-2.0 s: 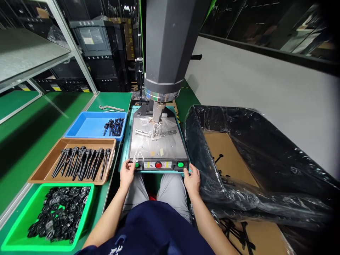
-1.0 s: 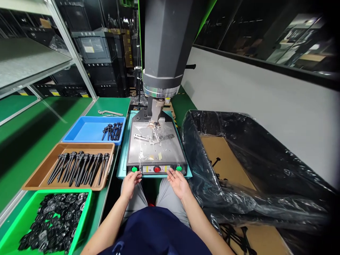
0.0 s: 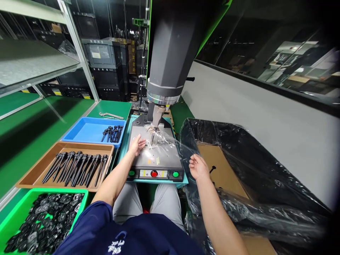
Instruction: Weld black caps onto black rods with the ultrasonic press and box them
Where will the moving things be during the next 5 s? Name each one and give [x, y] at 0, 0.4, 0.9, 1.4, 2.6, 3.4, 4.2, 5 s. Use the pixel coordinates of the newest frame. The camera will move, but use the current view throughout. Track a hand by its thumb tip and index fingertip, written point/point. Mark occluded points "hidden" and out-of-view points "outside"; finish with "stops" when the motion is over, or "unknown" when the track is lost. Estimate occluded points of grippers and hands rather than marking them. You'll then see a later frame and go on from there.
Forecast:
clear plastic film: [166, 142] [166, 139] [168, 140] [167, 139] [161, 138] [155, 140] [160, 143] [160, 143]
black rod with cap: [154, 136] [154, 136] [154, 136] [154, 136] [156, 132] [150, 151] [151, 167] [129, 176]
left hand: [140, 133]/[141, 136] [140, 135]/[142, 138] [141, 134]/[144, 136] [143, 135]/[145, 134] [144, 127]/[144, 125] [142, 134]/[143, 132] [150, 173]/[149, 168] [132, 178]/[132, 178]
right hand: [192, 154]/[195, 155] [192, 148]/[196, 148] [192, 146]/[198, 146] [192, 150]/[195, 147] [155, 131]/[155, 127] [152, 144]/[152, 145] [146, 170]/[149, 163] [133, 175]/[134, 169]

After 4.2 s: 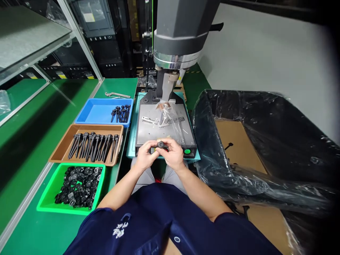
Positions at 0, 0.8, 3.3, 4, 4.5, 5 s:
black rod with cap: [161, 145] [140, 154] hidden hidden hidden hidden
black rod: hidden hidden hidden hidden [195, 166] [171, 158]
round black cap: hidden hidden hidden [162, 175] [178, 148] [167, 149]
left hand: [160, 151]/[159, 146] [142, 156]/[143, 156] [79, 186]/[84, 182] [163, 179]/[164, 177] [176, 152]/[175, 148] [166, 150]/[166, 146]
right hand: [156, 149]/[159, 141] [144, 153]/[144, 148] unknown

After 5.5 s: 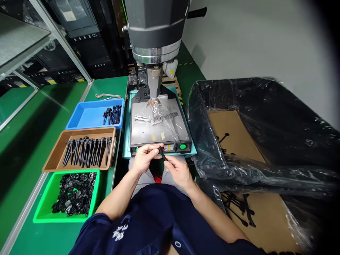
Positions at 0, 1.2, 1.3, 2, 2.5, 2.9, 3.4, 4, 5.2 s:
clear plastic film: [163, 118] [163, 118] [163, 118] [163, 118] [164, 124] [163, 126] [166, 125] [179, 120] [182, 106]
black rod: [164, 157] [152, 143] [155, 141] [172, 151] [178, 168] [181, 160] [210, 132] [226, 101] hidden
round black cap: [160, 149] [150, 132] [154, 132] [175, 139] [178, 157] [184, 147] [215, 130] [231, 98] hidden
left hand: [160, 151]/[159, 149] [139, 118]/[143, 121] [137, 114]/[142, 117] [138, 118]/[143, 119] [166, 141]/[168, 134] [166, 140]/[164, 140] [150, 134]/[148, 135] [169, 138]/[172, 134] [151, 111]/[148, 113]
right hand: [166, 161]/[162, 157] [151, 128]/[149, 130] [154, 127]/[153, 127] [176, 135]/[175, 133] [177, 152]/[176, 154] [182, 144]/[182, 146] [205, 126]/[209, 124] [217, 102]/[223, 96] unknown

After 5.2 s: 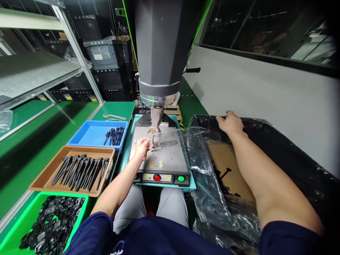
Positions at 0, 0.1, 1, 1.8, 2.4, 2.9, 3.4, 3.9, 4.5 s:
clear plastic film: [181, 138] [180, 140] [174, 143] [173, 145] [171, 141] [170, 141] [156, 139] [150, 140] [153, 140]
black rod: hidden hidden [159, 149] [168, 157] [160, 141] [155, 137] stops
round black cap: hidden hidden [161, 140] [174, 147] [163, 133] [157, 130] stops
left hand: [151, 138]/[148, 139] [151, 138]/[148, 139] [145, 134]/[145, 135] [141, 133]/[141, 135] [141, 133]/[140, 135] [139, 130]/[138, 132] [139, 131]/[139, 132] [136, 134]/[135, 135] [135, 140]/[134, 141]

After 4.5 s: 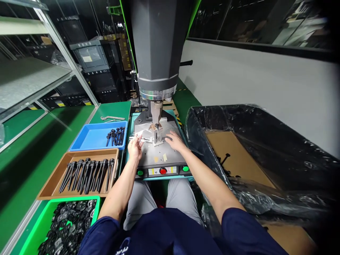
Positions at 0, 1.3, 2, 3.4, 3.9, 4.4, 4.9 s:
left hand: [138, 137]/[137, 138] [136, 151]/[136, 152] [138, 172]/[133, 168] [145, 137]/[141, 135] [143, 141]/[141, 142] [141, 136]/[144, 136] [136, 136]/[143, 133]
right hand: [166, 138]/[166, 135] [177, 165]/[174, 162] [187, 169]/[192, 163] [167, 148]/[167, 146] [174, 149]/[176, 147] [155, 137]/[156, 134] [155, 127]/[155, 124]

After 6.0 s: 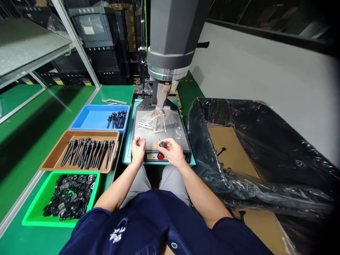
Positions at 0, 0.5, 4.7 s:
black rod: [162, 146] [157, 153] hidden
round black cap: [163, 144] [156, 151] hidden
left hand: [145, 140]/[142, 137] [156, 156]/[155, 155] [157, 154]/[157, 149]
right hand: [157, 148]/[160, 143] [151, 155]/[155, 149] [228, 183]/[223, 176]

